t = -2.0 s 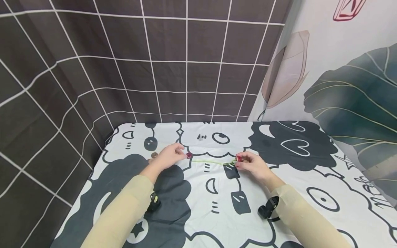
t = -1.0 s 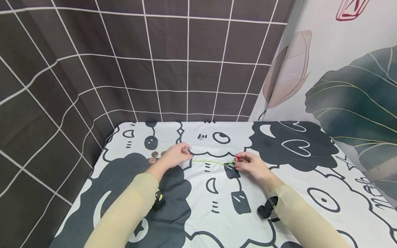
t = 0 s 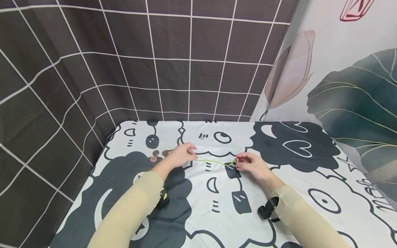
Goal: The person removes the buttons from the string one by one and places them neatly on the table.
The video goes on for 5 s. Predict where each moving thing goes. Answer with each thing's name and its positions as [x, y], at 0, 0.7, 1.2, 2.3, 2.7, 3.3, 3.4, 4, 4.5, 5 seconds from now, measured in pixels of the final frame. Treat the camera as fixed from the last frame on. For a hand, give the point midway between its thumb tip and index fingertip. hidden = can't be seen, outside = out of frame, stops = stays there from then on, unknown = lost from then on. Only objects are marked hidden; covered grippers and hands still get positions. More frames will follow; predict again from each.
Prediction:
left hand: [199, 153] [203, 156] [207, 157] [216, 160] [219, 161] [222, 162] [223, 162] [227, 162] [231, 164] [234, 165]

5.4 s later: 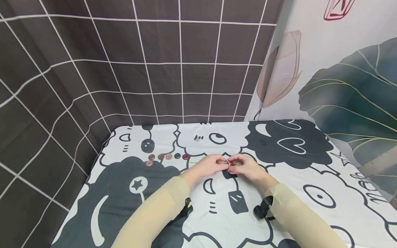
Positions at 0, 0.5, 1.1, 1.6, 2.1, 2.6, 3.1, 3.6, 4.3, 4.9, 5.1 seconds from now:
pinkish-brown button: hidden hidden [223, 163] [220, 162] [218, 161] [214, 161] [211, 159] [207, 159] [204, 158] [202, 157] [199, 157]
left hand: [231, 164] [231, 166] [228, 165] [223, 164] [222, 162] [218, 162] [216, 161] [212, 160] [208, 159] [205, 159] [203, 158]

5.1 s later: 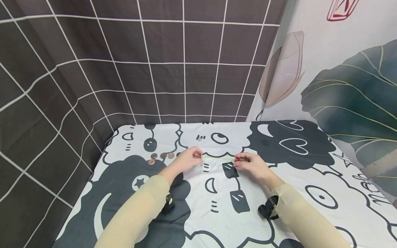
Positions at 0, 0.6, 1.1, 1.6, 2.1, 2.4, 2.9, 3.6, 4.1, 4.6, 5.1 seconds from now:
pinkish-brown button: [202, 156] [197, 157] [194, 156] [191, 157] [187, 157] [186, 157] [182, 156] [174, 156] [171, 156] [168, 156] [165, 156]
left hand: [205, 158] [200, 158] [197, 158] [195, 158] [190, 157] [188, 158] [184, 157] [177, 157] [175, 157] [170, 156] [167, 157]

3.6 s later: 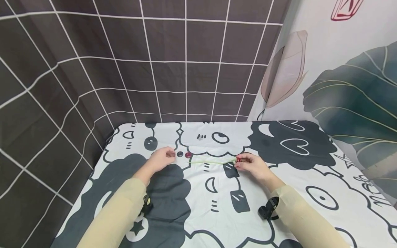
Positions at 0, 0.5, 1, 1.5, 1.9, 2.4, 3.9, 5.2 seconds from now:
pinkish-brown button: [174, 155] [172, 155] [169, 155] [166, 155] [164, 157] [162, 158] hidden hidden
left hand: [177, 156] [175, 156] [170, 156] [167, 156] [165, 157] [162, 158] [171, 157] [182, 154]

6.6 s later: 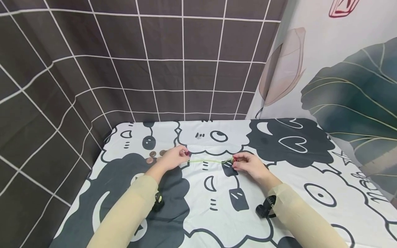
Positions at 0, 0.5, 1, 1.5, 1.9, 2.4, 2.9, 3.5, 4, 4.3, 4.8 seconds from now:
left hand: [191, 155] [193, 156] [195, 156] [197, 157] [198, 157] [202, 157] [205, 158] [208, 159] [213, 159] [215, 159] [220, 161]

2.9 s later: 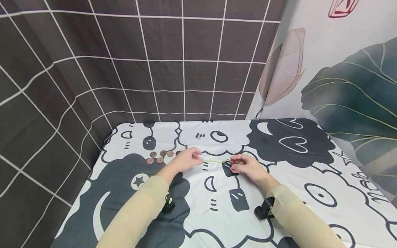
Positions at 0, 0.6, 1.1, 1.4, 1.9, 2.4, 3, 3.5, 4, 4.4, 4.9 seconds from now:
left hand: [205, 159] [209, 159] [213, 159] [215, 160] [220, 161] [225, 162] [228, 164] [231, 164] stops

